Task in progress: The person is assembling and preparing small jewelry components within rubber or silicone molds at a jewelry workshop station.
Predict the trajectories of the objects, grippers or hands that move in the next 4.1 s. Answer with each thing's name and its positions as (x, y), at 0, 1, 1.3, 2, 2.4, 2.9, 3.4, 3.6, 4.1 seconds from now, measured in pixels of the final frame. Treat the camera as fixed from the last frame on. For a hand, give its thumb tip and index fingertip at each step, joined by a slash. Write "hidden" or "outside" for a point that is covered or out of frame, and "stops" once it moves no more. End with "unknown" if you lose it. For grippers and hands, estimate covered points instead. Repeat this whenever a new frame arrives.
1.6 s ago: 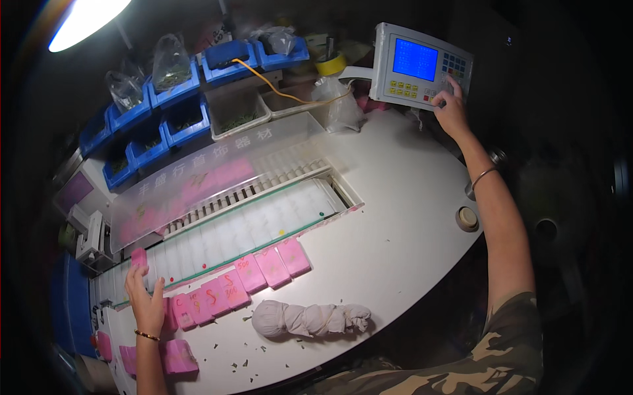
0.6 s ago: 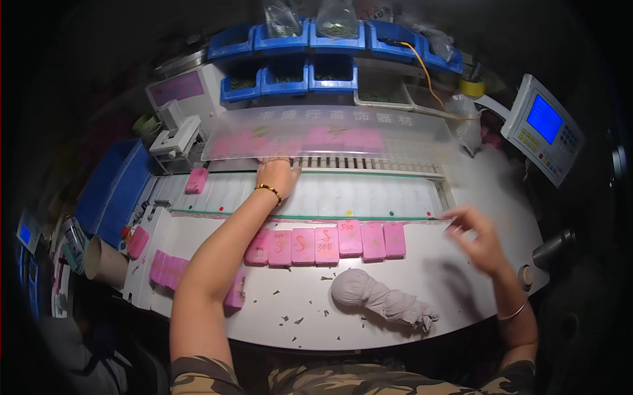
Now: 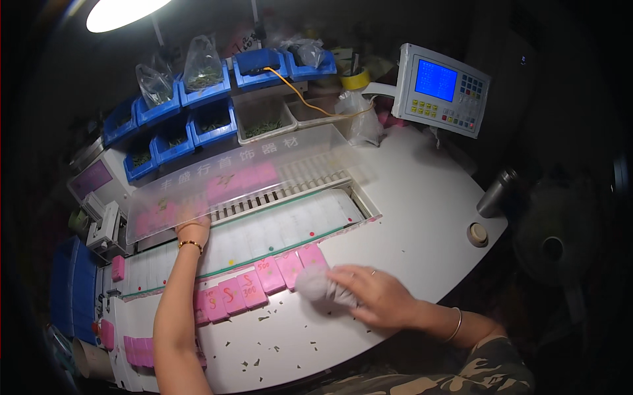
knotted cloth powder bag: (331, 289) (357, 264) stops
pink rubber mold marked 200: (192, 210) (302, 298) (307, 304) (310, 300) (306, 314) (287, 305) (273, 328) (283, 335) (264, 324)
small green wax casting: hidden hidden hidden hidden hidden (265, 304) (268, 313) (271, 311) (281, 304)
thin dark rubber band: hidden (307, 301) (313, 307) (253, 298) (288, 308) hidden hidden hidden hidden
left hand: (205, 214)/(195, 204) (299, 316)/(291, 312) (311, 323)/(299, 323) (256, 308)/(268, 289) (316, 330)/(292, 320) (266, 310)/(263, 290) (248, 295)/(264, 302) (261, 299)/(273, 308) (226, 289)/(256, 299)
right hand: (353, 304)/(332, 273) (302, 309)/(289, 278) (310, 311)/(296, 285) (328, 286)/(299, 277) (309, 335)/(300, 294) (310, 307)/(305, 278) (294, 326)/(279, 309) (283, 321)/(271, 307) (295, 297)/(295, 290)

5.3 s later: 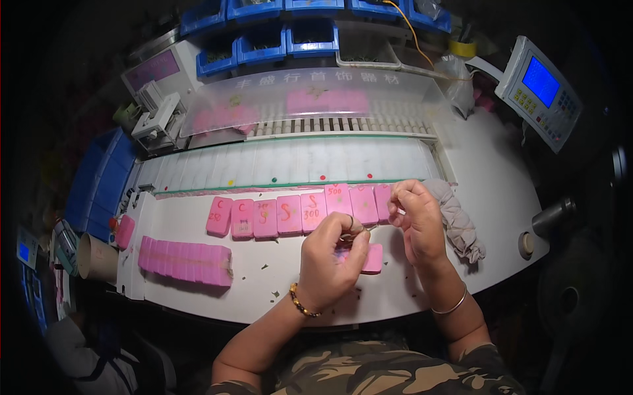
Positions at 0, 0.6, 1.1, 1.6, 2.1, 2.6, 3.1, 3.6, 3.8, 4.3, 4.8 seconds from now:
knotted cloth powder bag: (456, 219) hidden hidden (443, 207) (381, 233) (382, 233) (375, 237) (384, 230) (404, 214) (413, 226) (448, 227)
pink rubber mold marked 200: (362, 258) (322, 232) (313, 231) (333, 236) (340, 270) (308, 242) (338, 252) (335, 254) (336, 250) (307, 238) (354, 258)
small green wax casting: (362, 231) (340, 129) (342, 80) hidden hidden hidden hidden hidden hidden hidden hidden
left hand: (364, 235)/(357, 234) (311, 187)/(322, 190) (289, 185)/(315, 194) (304, 185)/(348, 194) (324, 204)/(359, 218) (268, 196)/(303, 181) (324, 199)/(347, 203) (320, 200)/(349, 211) (328, 211)/(355, 229) (282, 206)/(314, 205) (337, 228)/(351, 226)
right hand: (395, 191)/(398, 198) (344, 128)/(348, 131) (352, 83)/(357, 81) (446, 235)/(443, 191) (399, 249)/(374, 224) (399, 260)/(378, 234) (379, 256)/(351, 235) (397, 255)/(369, 241) (411, 232)/(388, 216) (424, 244)/(401, 227) (365, 247)/(363, 229)

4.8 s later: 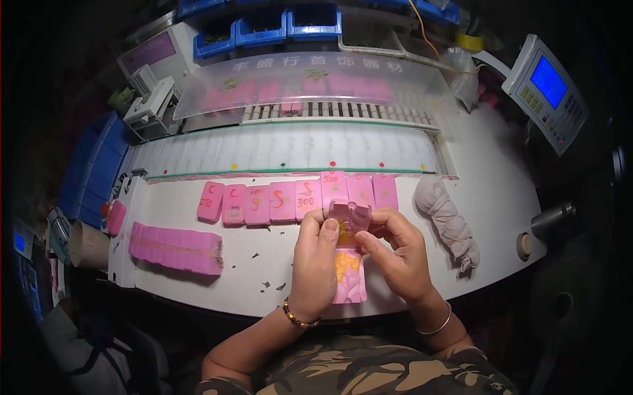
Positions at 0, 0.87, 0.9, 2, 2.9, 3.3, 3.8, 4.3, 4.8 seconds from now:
pink rubber mold marked 200: (347, 251) (355, 231) (356, 234) (365, 249) (350, 235) (288, 187) (181, 131) (159, 130) (159, 130)
pink rubber mold half: (292, 105) (292, 105) (292, 105) (292, 105) (292, 105) (292, 105) (292, 105) (282, 95) (367, 167)
pink rubber mold half: (292, 110) (292, 110) (292, 110) (292, 110) (292, 110) (292, 110) (292, 110) (320, 140) (358, 183)
thin dark rubber band: (323, 212) (319, 214) (319, 214) (362, 241) (351, 240) hidden hidden hidden hidden
left hand: (331, 219)/(345, 217) (335, 227)/(336, 211) (336, 228)/(336, 211) (344, 255)/(356, 230) (311, 240)/(309, 220) (301, 218)/(295, 193) (205, 139)/(187, 135) (304, 104)/(286, 94) (345, 199)/(337, 167)
right hand: (360, 239)/(357, 220) (376, 231)/(362, 214) (375, 232)/(363, 215) (372, 255)/(374, 236) (368, 244)/(373, 216) (349, 228)/(349, 179) (350, 198)/(349, 165) (344, 206)/(342, 183) (360, 189)/(356, 163)

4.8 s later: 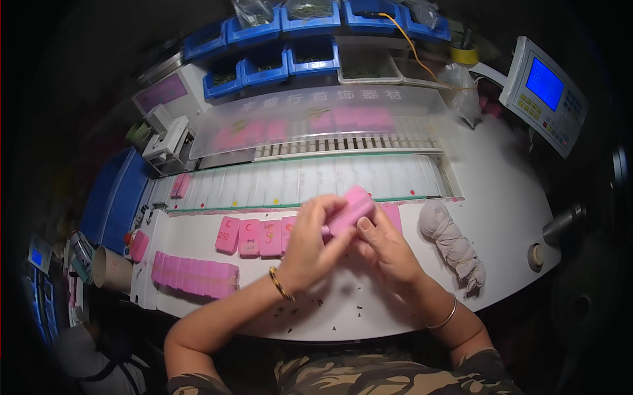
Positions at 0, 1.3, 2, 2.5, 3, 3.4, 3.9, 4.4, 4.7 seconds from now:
pink rubber mold half: (348, 209) (356, 280) (341, 285) (300, 265) (289, 273) (299, 278) (304, 276) (298, 275) (278, 267)
pink rubber mold half: (354, 217) (363, 284) (351, 283) (370, 260) (356, 285) (345, 291) stops
small green wax casting: hidden hidden hidden (322, 258) (312, 268) (323, 279) (324, 284) (337, 271) (346, 262)
thin dark rubber band: hidden (370, 284) (325, 261) hidden hidden hidden (312, 242) (306, 240) (306, 241)
left hand: (349, 231)/(340, 201) (374, 305)/(379, 317) (357, 303)/(341, 285) (319, 264)/(317, 238) (301, 238)/(316, 248) (315, 244)/(327, 252) (326, 252)/(329, 240) (314, 247)/(318, 235) (297, 226)/(312, 238)
right hand: (360, 221)/(360, 195) (372, 286)/(354, 267) (352, 302)/(350, 260) (392, 249)/(378, 224) (370, 269)/(364, 254) (340, 274)/(335, 259) (333, 279)/(334, 266) (325, 290)/(326, 282) (357, 249)/(362, 238)

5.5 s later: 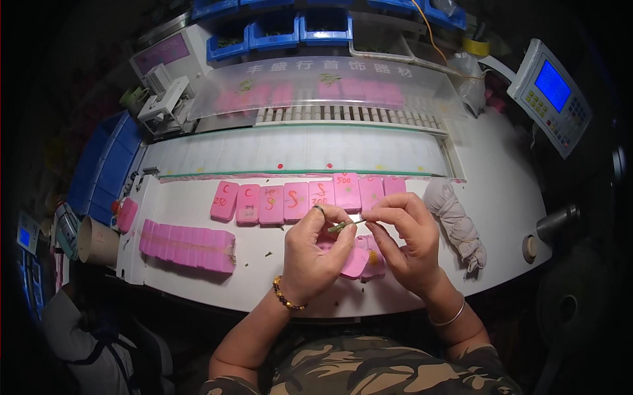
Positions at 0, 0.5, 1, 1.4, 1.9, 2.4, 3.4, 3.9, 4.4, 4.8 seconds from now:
pink rubber mold half: (350, 260) (359, 266) (351, 257) (343, 256) (338, 263) (343, 262) (339, 259) (281, 164) (237, 85) (309, 167)
small green wax casting: (342, 226) (350, 232) (342, 228) (347, 225) (354, 215) (353, 221) (352, 220) (288, 130) hidden hidden
thin dark rubber band: (319, 211) (333, 215) (320, 215) (312, 216) (313, 212) (319, 212) (320, 208) hidden hidden hidden
left hand: (349, 229)/(345, 221) (358, 235)/(355, 230) (343, 224)/(343, 218) (343, 228)/(341, 203) (337, 231)/(339, 216) (340, 231)/(341, 226) (338, 219)/(343, 222) (285, 134)/(286, 141) (236, 71)/(235, 83) (289, 122)/(323, 146)
right hand: (374, 223)/(372, 215) (370, 228)/(374, 226) (365, 217)/(361, 222) (366, 220)/(366, 222) (375, 212)/(378, 212) (373, 223)/(378, 222) (373, 213)/(376, 216) (378, 210)/(376, 200) (382, 215)/(384, 204) (362, 236)/(368, 210)

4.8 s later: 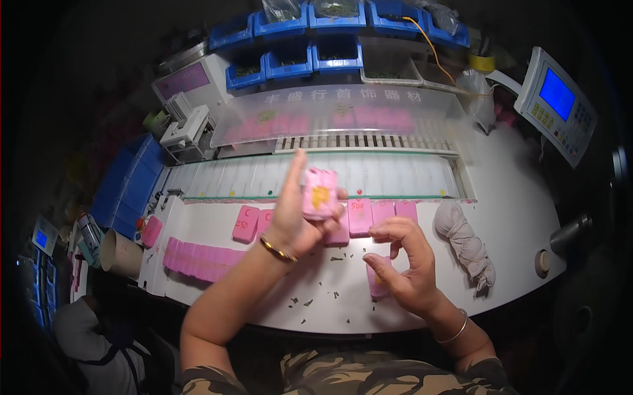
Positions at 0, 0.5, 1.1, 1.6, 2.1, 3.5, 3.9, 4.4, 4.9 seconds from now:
knotted cloth powder bag: (467, 246) (454, 232) (392, 267) (385, 273) (413, 277) (458, 251) stops
pink rubber mold half: (319, 195) (342, 244) (372, 224) (364, 235) (333, 247) (366, 259) (376, 262) (400, 245) (392, 271)
pink rubber mold half: (379, 278) (379, 278) (379, 278) (379, 278) (379, 278) (382, 249) (382, 255) (403, 237) (388, 263)
thin dark rubber band: hidden hidden hidden hidden hidden (332, 254) (333, 273) (319, 248) (371, 257)
left hand: (300, 153)/(332, 175) (336, 212)/(353, 229) (352, 210)/(374, 233) (349, 219)/(365, 248) (319, 215)/(342, 235) (379, 272)/(365, 250) (381, 277)/(370, 255) (334, 258)/(350, 234) (373, 287)/(388, 259)
right hand: (368, 259)/(373, 235) (441, 236)/(454, 206) (414, 272)/(384, 252) (393, 287)/(363, 268) (421, 291)/(393, 276) (400, 246)/(373, 228) (375, 271)/(376, 231) (400, 252)/(399, 225) (395, 282)/(392, 260)

